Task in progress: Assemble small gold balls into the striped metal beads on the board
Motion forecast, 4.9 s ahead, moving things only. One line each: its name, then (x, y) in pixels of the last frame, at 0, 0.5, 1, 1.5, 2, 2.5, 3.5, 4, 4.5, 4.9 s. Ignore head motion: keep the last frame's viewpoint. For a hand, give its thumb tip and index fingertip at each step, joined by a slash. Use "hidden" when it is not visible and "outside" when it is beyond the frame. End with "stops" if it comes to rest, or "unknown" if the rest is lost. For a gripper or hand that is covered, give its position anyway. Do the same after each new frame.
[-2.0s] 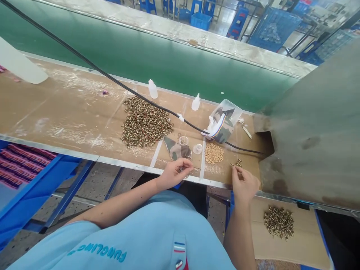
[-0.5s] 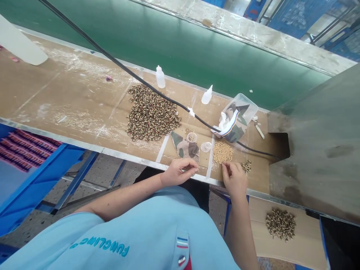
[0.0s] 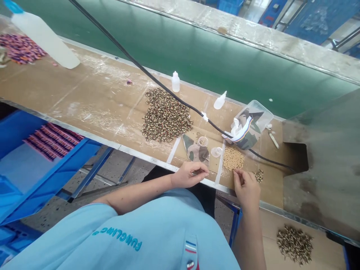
left hand: (206, 175)/(207, 175) (206, 176)/(206, 176) (206, 175)/(207, 176) (200, 175)/(201, 175) (169, 140)/(171, 139) (170, 139)/(171, 142) (201, 164)/(201, 162) (205, 167)/(203, 165) (202, 164)/(200, 162) (203, 165)/(200, 162)

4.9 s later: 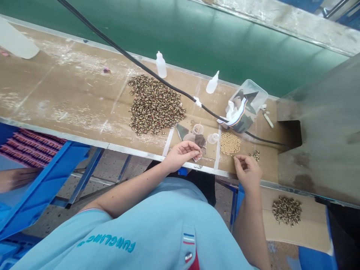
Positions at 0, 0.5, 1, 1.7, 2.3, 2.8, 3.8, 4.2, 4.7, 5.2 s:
striped metal bead: (200, 151) (200, 152) (200, 153) (207, 157) (206, 156) (206, 157) (206, 155) (206, 156) (202, 151) (202, 149)
small gold ball: (235, 157) (232, 156) (231, 155) (210, 159) (209, 157) (208, 157) (208, 156) (208, 155) (215, 152) (221, 141)
left hand: (201, 153)/(198, 151) (202, 154)/(199, 152) (203, 154)/(199, 153) (211, 159)/(208, 159) (209, 158)/(207, 158) (208, 158)/(207, 159) (205, 157)/(207, 158) (206, 158)/(208, 158) (205, 152)/(205, 151) (201, 151)/(202, 150)
right hand: (235, 158)/(234, 160) (234, 156)/(233, 159) (233, 156)/(231, 158) (212, 160)/(210, 160) (210, 160)/(208, 160) (210, 159)/(207, 160) (210, 157)/(208, 159) (210, 157)/(208, 159) (216, 154)/(214, 155) (222, 143)/(221, 145)

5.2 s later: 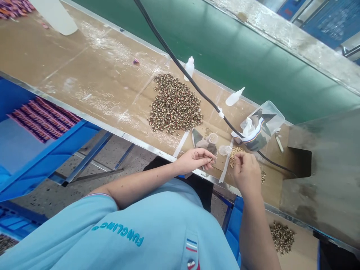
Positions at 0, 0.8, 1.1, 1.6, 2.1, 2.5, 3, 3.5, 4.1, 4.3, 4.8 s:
striped metal bead: (215, 159) (213, 158) (213, 158) (213, 158) (212, 158) (211, 157) (210, 160) (210, 164) (213, 162) (211, 164) (215, 169)
small gold ball: (234, 155) (229, 151) (229, 151) (228, 152) (229, 152) (222, 160) (213, 162) (212, 163) (214, 163) hidden hidden
left hand: (215, 161)/(214, 160) (215, 160)/(214, 159) (215, 161)/(214, 160) (215, 161)/(214, 160) (215, 160)/(212, 158) (213, 159)/(210, 157) (213, 163)/(208, 159) (213, 163)/(208, 159) (215, 164)/(209, 160) (216, 165)/(209, 160) (217, 170)/(212, 167)
right hand: (235, 157)/(233, 159) (231, 151)/(231, 154) (230, 151)/(229, 154) (230, 151)/(229, 155) (230, 152)/(230, 155) (224, 161)/(222, 163) (216, 163)/(214, 166) (215, 163)/(213, 167) (217, 169)/(213, 164) (215, 174)/(212, 164) (215, 174)/(216, 170)

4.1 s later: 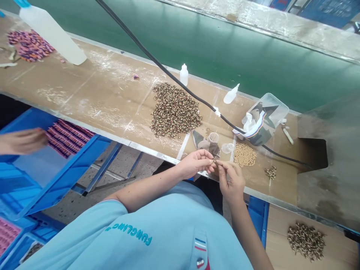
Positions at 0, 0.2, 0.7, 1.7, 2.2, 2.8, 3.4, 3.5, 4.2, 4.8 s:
striped metal bead: (215, 161) (214, 163) (218, 168) (221, 170) (269, 174) hidden hidden hidden hidden hidden
small gold ball: hidden hidden hidden hidden hidden hidden hidden (243, 166) (220, 165) (220, 166)
left hand: (216, 162)/(211, 159) (217, 163)/(211, 160) (219, 168)/(215, 166) (214, 173)/(220, 170) (217, 172)/(220, 172) (216, 172)/(219, 173) (215, 171)/(218, 171) (215, 171)/(217, 170) (218, 166)/(219, 167) (216, 166)/(218, 169)
right hand: (220, 168)/(216, 163) (218, 173)/(214, 163) (219, 173)/(220, 168) (226, 174)/(224, 174) (268, 175)/(267, 176) (244, 169)/(243, 170) (243, 167)/(241, 168) (243, 167)/(241, 169) (222, 167)/(220, 168) (222, 169)/(219, 168)

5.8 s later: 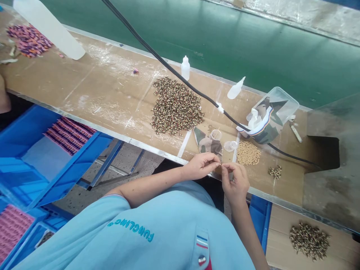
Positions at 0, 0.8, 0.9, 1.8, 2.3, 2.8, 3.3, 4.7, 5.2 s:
striped metal bead: hidden hidden hidden hidden (211, 150) (215, 153) (215, 153) (215, 158) (215, 158)
small gold ball: (222, 164) (223, 163) (223, 163) (234, 159) (239, 154) (237, 147) (235, 146) (218, 159) (217, 159)
left hand: (218, 164)/(219, 167) (217, 164)/(221, 166) (218, 164)/(221, 166) (180, 133)/(182, 137) (210, 148)/(208, 148) (215, 157)/(213, 152) (215, 158)/(214, 154) (217, 159)/(212, 156) (216, 160)/(212, 157)
right hand: (224, 167)/(222, 167) (225, 165)/(224, 166) (226, 165)/(224, 166) (235, 162)/(233, 163) (238, 156)/(237, 158) (238, 148)/(238, 151) (235, 147)/(236, 150) (219, 160)/(218, 163) (219, 160)/(217, 163)

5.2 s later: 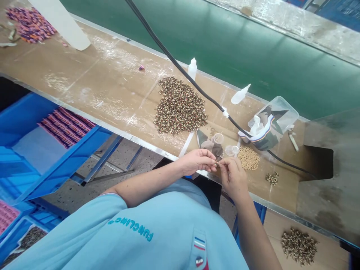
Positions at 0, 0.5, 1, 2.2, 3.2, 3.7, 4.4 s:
striped metal bead: (217, 161) (216, 161) (216, 162) (218, 168) (224, 167) (217, 158) (220, 158)
left hand: (218, 164)/(214, 160) (216, 163)/(213, 160) (217, 164)/(213, 160) (219, 170)/(216, 167) (208, 163)/(211, 164) stops
right hand: (221, 164)/(218, 166) (220, 164)/(217, 165) (220, 165)/(217, 165) (220, 172)/(219, 170) (228, 170)/(225, 166) (218, 165)/(216, 158) (221, 165)/(217, 159)

